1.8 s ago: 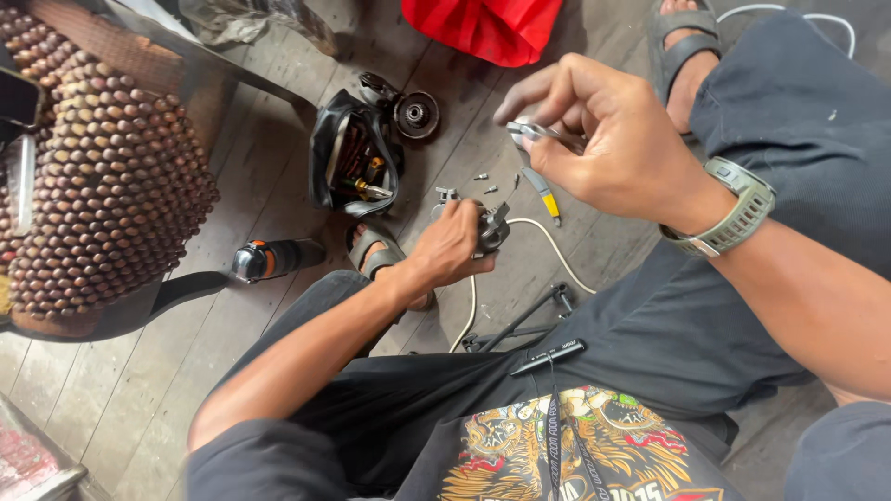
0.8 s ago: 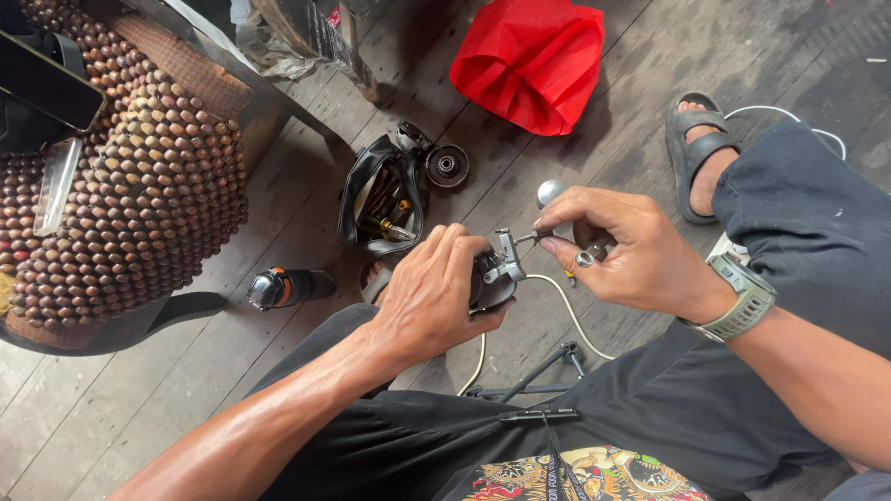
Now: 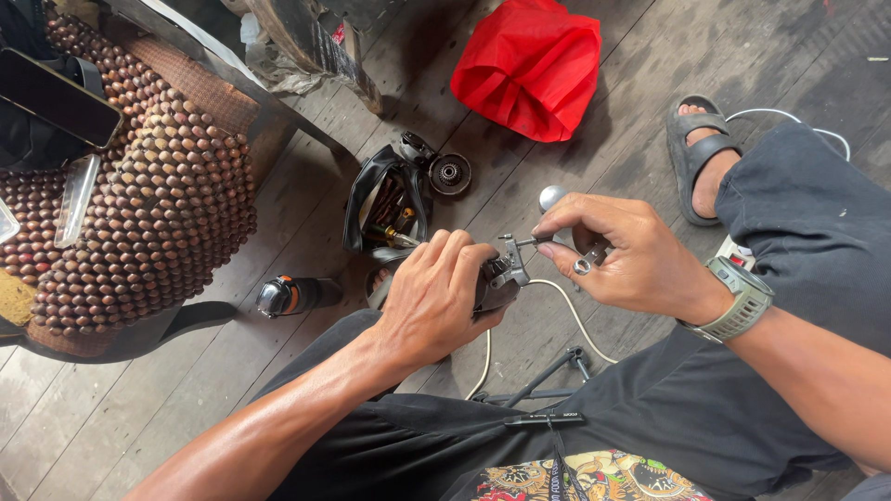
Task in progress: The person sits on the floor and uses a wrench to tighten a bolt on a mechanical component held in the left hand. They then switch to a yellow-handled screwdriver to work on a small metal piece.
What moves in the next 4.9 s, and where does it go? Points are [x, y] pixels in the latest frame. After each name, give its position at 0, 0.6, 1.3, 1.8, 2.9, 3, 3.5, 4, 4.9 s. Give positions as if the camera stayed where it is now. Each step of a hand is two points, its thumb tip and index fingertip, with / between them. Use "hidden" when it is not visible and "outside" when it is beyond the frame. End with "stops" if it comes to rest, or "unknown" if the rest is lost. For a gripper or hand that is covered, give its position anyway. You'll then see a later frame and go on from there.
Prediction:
dark metal mechanical component: [498, 277] [494, 280] [500, 280] [503, 281] [488, 262] [490, 261] [497, 265] [510, 278] [501, 269]
silver wrench: [589, 260] [587, 259] [586, 249] [582, 245] [591, 222] [584, 232] [563, 253] [592, 195] [592, 255]
small metal bolt: [530, 241] [526, 242] [529, 245] [530, 247] [511, 213] [512, 212] [520, 220] [543, 243] [532, 228]
left hand: [499, 303]/[491, 254] [497, 296]/[513, 254] [499, 304]/[502, 235] [501, 302]/[504, 237] [499, 291]/[479, 233] [502, 296]/[481, 233] [502, 297]/[486, 237] [490, 303]/[505, 250] [497, 296]/[494, 240]
right hand: [545, 242]/[539, 240] [548, 242]/[540, 236] [546, 226]/[544, 254] [540, 224]/[561, 269] [582, 227]/[574, 211] [563, 232]/[558, 219] [548, 248]/[541, 239] [590, 184]/[575, 203] [572, 263]/[566, 247]

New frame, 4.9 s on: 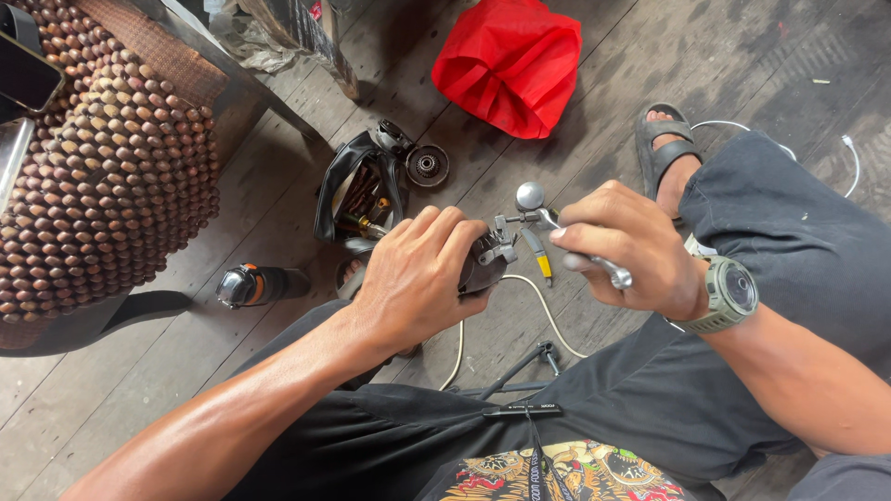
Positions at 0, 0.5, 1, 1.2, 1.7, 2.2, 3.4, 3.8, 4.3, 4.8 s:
silver wrench: [582, 246] [553, 254] [573, 186] [602, 189] [560, 246] [570, 231] [550, 259] [584, 208] [611, 180] [560, 258]
small metal bolt: [521, 218] [515, 218] [532, 239] [523, 225] [514, 214] [514, 220] [512, 214] [517, 225] [527, 227] [516, 218]
left hand: [480, 288]/[480, 231] [478, 289]/[479, 234] [479, 298]/[495, 246] [480, 291]/[483, 236] [484, 292]/[476, 228] [480, 290]/[479, 233] [484, 294]/[477, 230] [480, 292]/[483, 237] [481, 297]/[485, 239] [484, 296]/[481, 233]
right hand: [563, 254]/[556, 238] [537, 266]/[530, 248] [578, 163]/[554, 191] [594, 181]/[577, 185] [546, 256]/[531, 237] [554, 235]/[539, 222] [534, 268]/[531, 250] [571, 200]/[556, 205] [604, 170]/[591, 182] [540, 270]/[537, 252]

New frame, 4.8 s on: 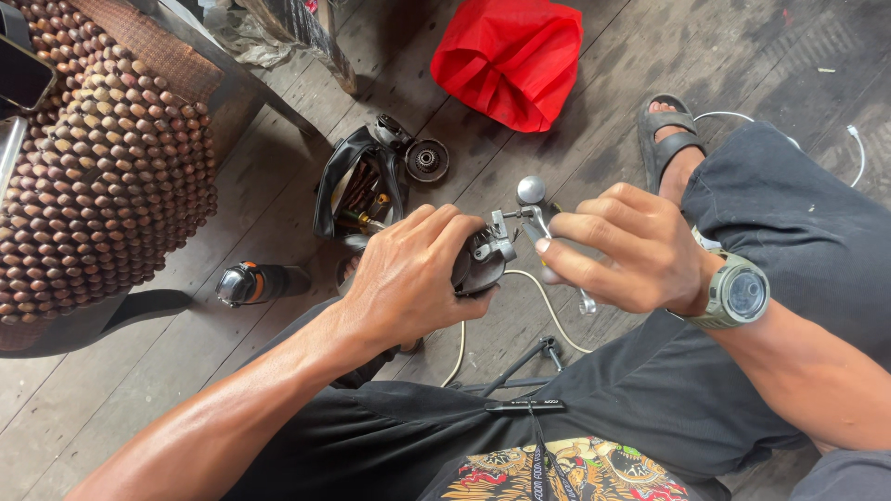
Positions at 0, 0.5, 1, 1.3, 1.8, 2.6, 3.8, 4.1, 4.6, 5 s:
silver wrench: [561, 256] [591, 202] [620, 173] [583, 243] [569, 245] [593, 237] [583, 173] [594, 235] [571, 237] [573, 184]
small metal bolt: [517, 214] [519, 225] [524, 221] [519, 218] [516, 218] [520, 216] [526, 225] [521, 213] [519, 218] [529, 232]
right hand: [541, 268]/[538, 249] [576, 197]/[561, 199] [616, 165]/[597, 177] [564, 250]/[554, 236] [552, 256]/[539, 239] [575, 239]/[563, 222] [586, 156]/[565, 179] [575, 235]/[563, 222] [555, 242]/[537, 228] [576, 165]/[554, 192]

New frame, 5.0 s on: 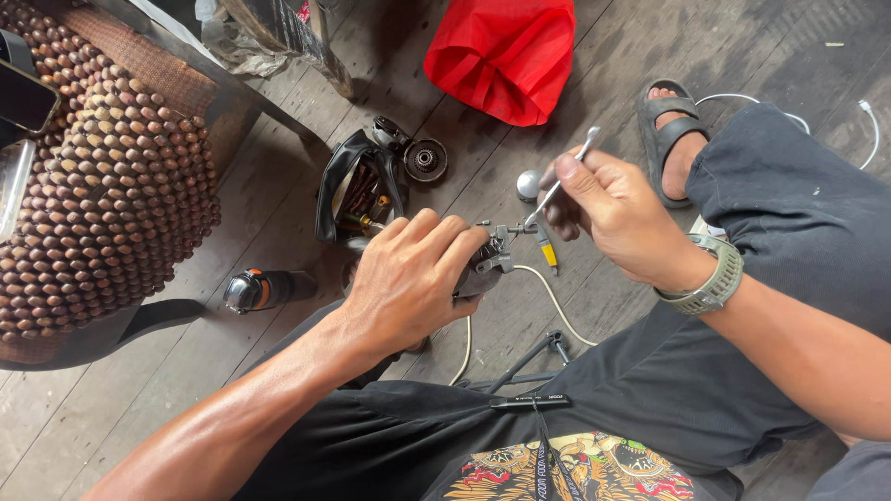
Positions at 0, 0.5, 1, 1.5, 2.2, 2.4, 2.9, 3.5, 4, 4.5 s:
silver wrench: [561, 180] [569, 245] [545, 257] [571, 174] [558, 257] [563, 248] [575, 169] [559, 257] [561, 178] [577, 241]
right hand: [562, 161]/[542, 189] [553, 249]/[540, 235] [531, 269]/[526, 250] [573, 154]/[551, 184] [540, 264]/[531, 247] [544, 259]/[530, 239] [580, 150]/[557, 178] [550, 269]/[531, 251] [564, 154]/[543, 186] [560, 247]/[546, 228]

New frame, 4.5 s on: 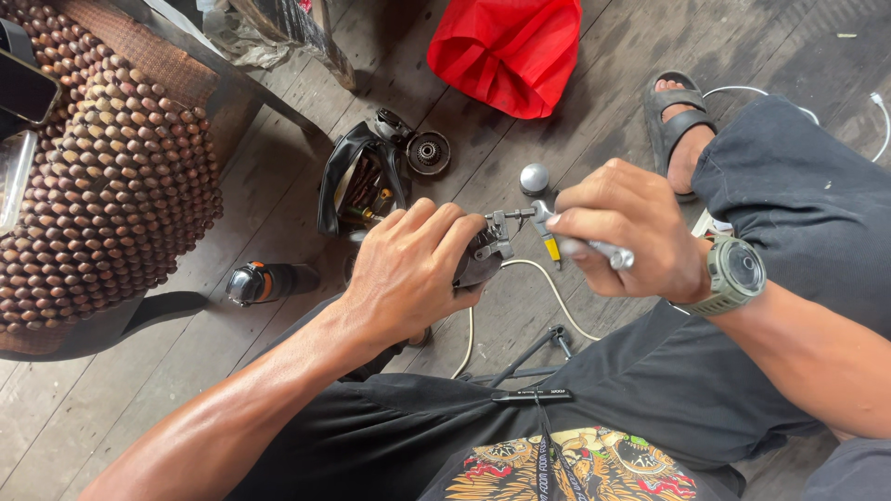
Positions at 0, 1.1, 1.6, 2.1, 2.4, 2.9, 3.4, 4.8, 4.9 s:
silver wrench: [581, 237] [567, 169] [578, 241] [575, 207] [576, 167] [576, 241] [584, 189] [570, 172] [580, 163]
right hand: [564, 242]/[549, 223] [565, 149]/[545, 178] [560, 247]/[546, 234] [561, 207]/[547, 198] [574, 151]/[555, 182] [557, 244]/[544, 232] [572, 182]/[554, 186] [569, 153]/[548, 186] [582, 145]/[559, 166]

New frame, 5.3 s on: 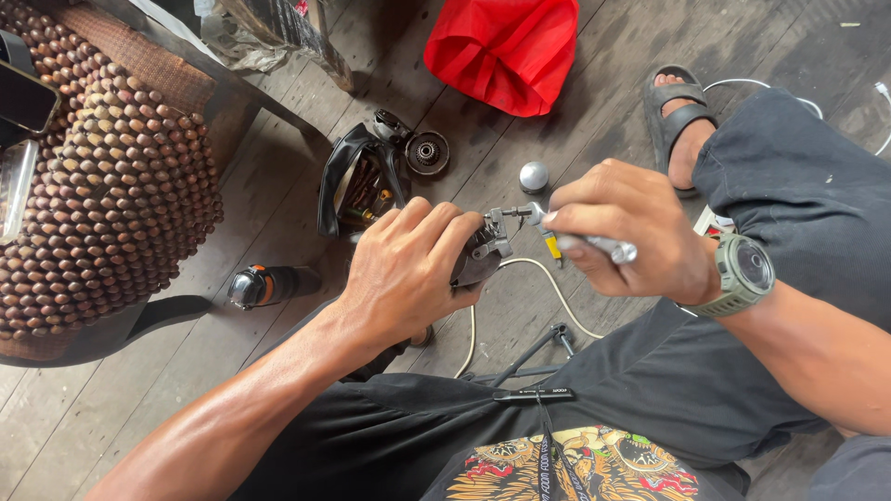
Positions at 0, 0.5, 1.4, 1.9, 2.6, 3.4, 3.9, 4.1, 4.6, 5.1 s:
silver wrench: [581, 234] [580, 202] [563, 241] [566, 165] [558, 239] [590, 224] [576, 216] [570, 170] [601, 216] [576, 222]
small metal bolt: [515, 212] [514, 216] [514, 209] [523, 219] [514, 209] [519, 210] [517, 213] [528, 224] [521, 212] [521, 215]
right hand: [564, 237]/[547, 223] [560, 197]/[542, 198] [544, 247]/[532, 232] [568, 143]/[543, 172] [546, 246]/[530, 231] [572, 228]/[553, 209] [560, 221]/[540, 211] [570, 156]/[547, 187] [580, 214]/[563, 202] [560, 222]/[539, 212]

